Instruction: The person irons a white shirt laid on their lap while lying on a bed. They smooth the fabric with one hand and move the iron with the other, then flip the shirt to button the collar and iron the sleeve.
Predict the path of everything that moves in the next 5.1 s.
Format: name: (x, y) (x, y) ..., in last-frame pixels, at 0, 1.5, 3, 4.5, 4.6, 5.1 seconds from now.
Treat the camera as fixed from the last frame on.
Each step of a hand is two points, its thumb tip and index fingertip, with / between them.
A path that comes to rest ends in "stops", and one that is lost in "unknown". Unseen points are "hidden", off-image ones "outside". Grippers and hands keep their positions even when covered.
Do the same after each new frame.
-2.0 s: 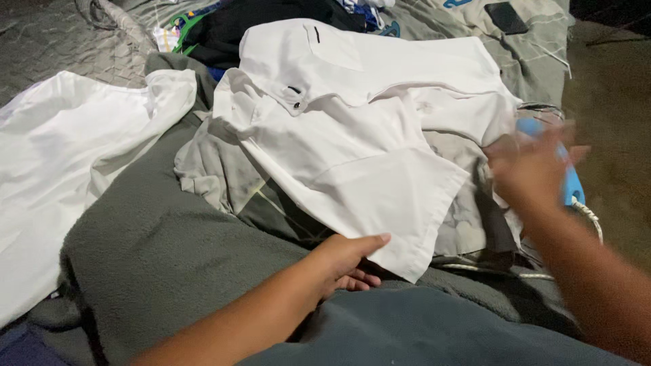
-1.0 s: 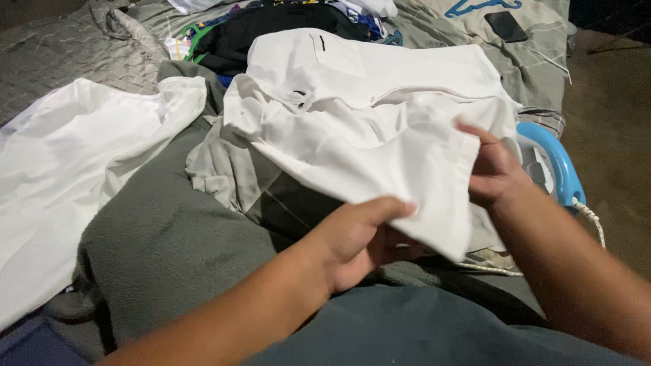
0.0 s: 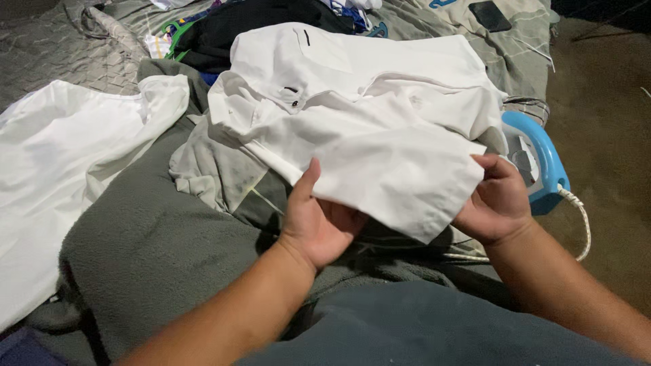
white button-up shirt: (354, 120) (364, 108) (350, 117) (360, 111) (358, 111) (351, 110)
blue and white clothes iron: (531, 163) (531, 163) (516, 179) (378, 196) (379, 194) (393, 194)
left hand: (315, 159)/(356, 162) (307, 121)/(344, 104) (311, 171)/(323, 178) (313, 168)/(318, 190) (312, 169)/(321, 185) (309, 169)/(323, 181)
right hand: (477, 156)/(429, 142) (462, 102)/(441, 103) (539, 170)/(548, 143) (383, 198)/(380, 147) (386, 197)/(382, 145) (404, 191)/(406, 145)

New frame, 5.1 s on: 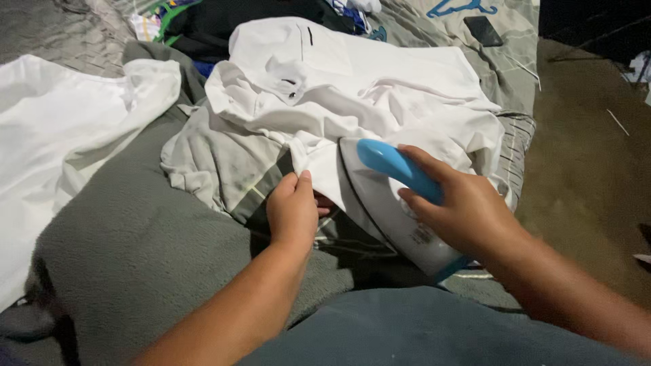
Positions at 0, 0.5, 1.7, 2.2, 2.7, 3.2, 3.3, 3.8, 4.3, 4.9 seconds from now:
blue and white clothes iron: (407, 205) (411, 213) (453, 206) (423, 186) (411, 188) (421, 196) (419, 195) (409, 195) (438, 211) (396, 228)
right hand: (406, 200)/(408, 154) (406, 213)/(407, 165) (448, 185)/(463, 145) (423, 164)/(436, 126) (413, 168)/(422, 129) (418, 183)/(425, 141) (413, 182)/(419, 138) (406, 185)/(411, 138) (437, 203)/(438, 151) (398, 245)/(382, 186)

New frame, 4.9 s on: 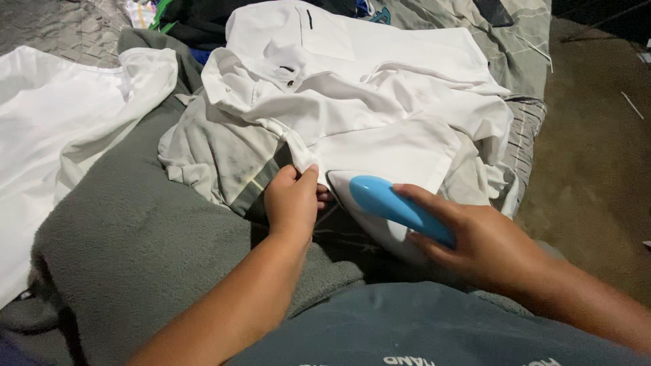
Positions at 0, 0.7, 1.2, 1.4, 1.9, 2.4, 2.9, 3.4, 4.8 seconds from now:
blue and white clothes iron: (402, 221) (386, 206) (446, 199) (450, 193) (467, 195) (451, 180) (450, 176) (431, 211) (373, 184)
right hand: (404, 238)/(388, 177) (393, 226)/(378, 164) (448, 188)/(464, 142) (451, 174)/(463, 133) (479, 169)/(500, 141) (465, 147)/(486, 123) (463, 141)/(481, 117) (439, 211)/(433, 156) (371, 191)/(364, 131)

